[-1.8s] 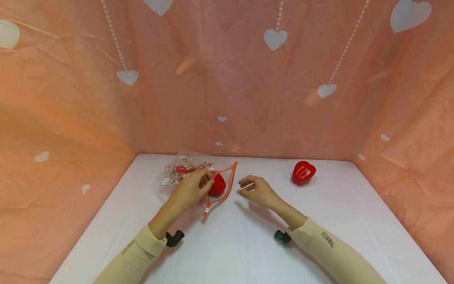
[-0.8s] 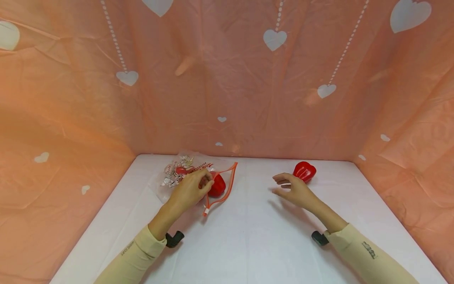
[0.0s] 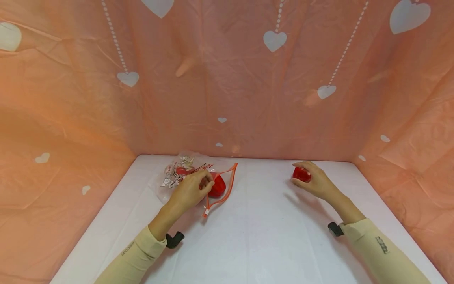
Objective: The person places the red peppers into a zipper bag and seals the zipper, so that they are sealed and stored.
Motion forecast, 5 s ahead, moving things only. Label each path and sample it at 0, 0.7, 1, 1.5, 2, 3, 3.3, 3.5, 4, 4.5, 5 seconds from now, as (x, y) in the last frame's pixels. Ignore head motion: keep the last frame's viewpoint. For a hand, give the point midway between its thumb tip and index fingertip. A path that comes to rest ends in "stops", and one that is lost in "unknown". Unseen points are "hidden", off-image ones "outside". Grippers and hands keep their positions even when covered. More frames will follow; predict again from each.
red bell pepper: (303, 174) (303, 173) (303, 174) (303, 174) (302, 176) (286, 179) (280, 179) (275, 180) (262, 184) (251, 188) (241, 194)
right hand: (291, 174) (297, 171) (297, 171) (299, 174) (305, 175) (292, 179) (285, 180) (281, 181) (268, 186) (257, 190) (245, 197)

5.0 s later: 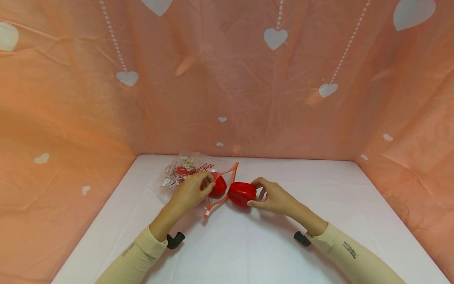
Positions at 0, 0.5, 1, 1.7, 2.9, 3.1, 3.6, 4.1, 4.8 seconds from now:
red bell pepper: (242, 194) (234, 198) (229, 194) (223, 190) (221, 189) (220, 187) (218, 186) (215, 185) (212, 183)
red bell pepper: (217, 185) (217, 185) (214, 178) (207, 172) (205, 168) (204, 167) stops
right hand: (246, 197) (239, 200) (233, 196) (227, 192) (224, 189) (223, 188) (219, 186) (218, 188) (218, 193)

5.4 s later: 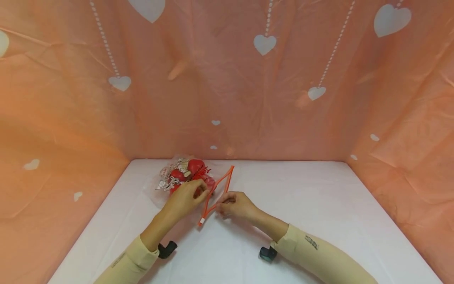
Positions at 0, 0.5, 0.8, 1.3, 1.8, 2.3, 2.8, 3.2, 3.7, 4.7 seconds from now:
left hand: (205, 193) (199, 202) (196, 210) (190, 222) (188, 231) (189, 232) (190, 229) (192, 229) stops
right hand: (215, 207) (212, 215) (209, 219) (204, 224) (200, 225) (198, 224) stops

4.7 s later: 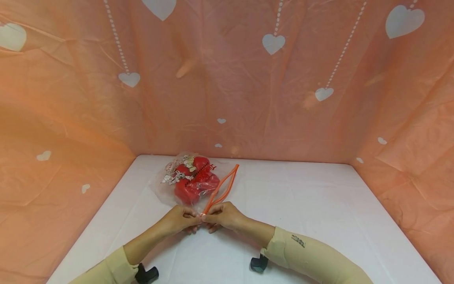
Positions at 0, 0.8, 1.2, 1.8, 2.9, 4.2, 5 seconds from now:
right hand: (199, 220) (200, 219) (200, 218) (199, 217) (208, 204) (218, 192) (220, 190)

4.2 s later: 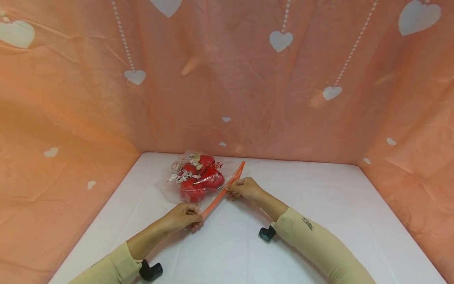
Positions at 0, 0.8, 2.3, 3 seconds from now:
right hand: (222, 190) (224, 188) (236, 174) (241, 170)

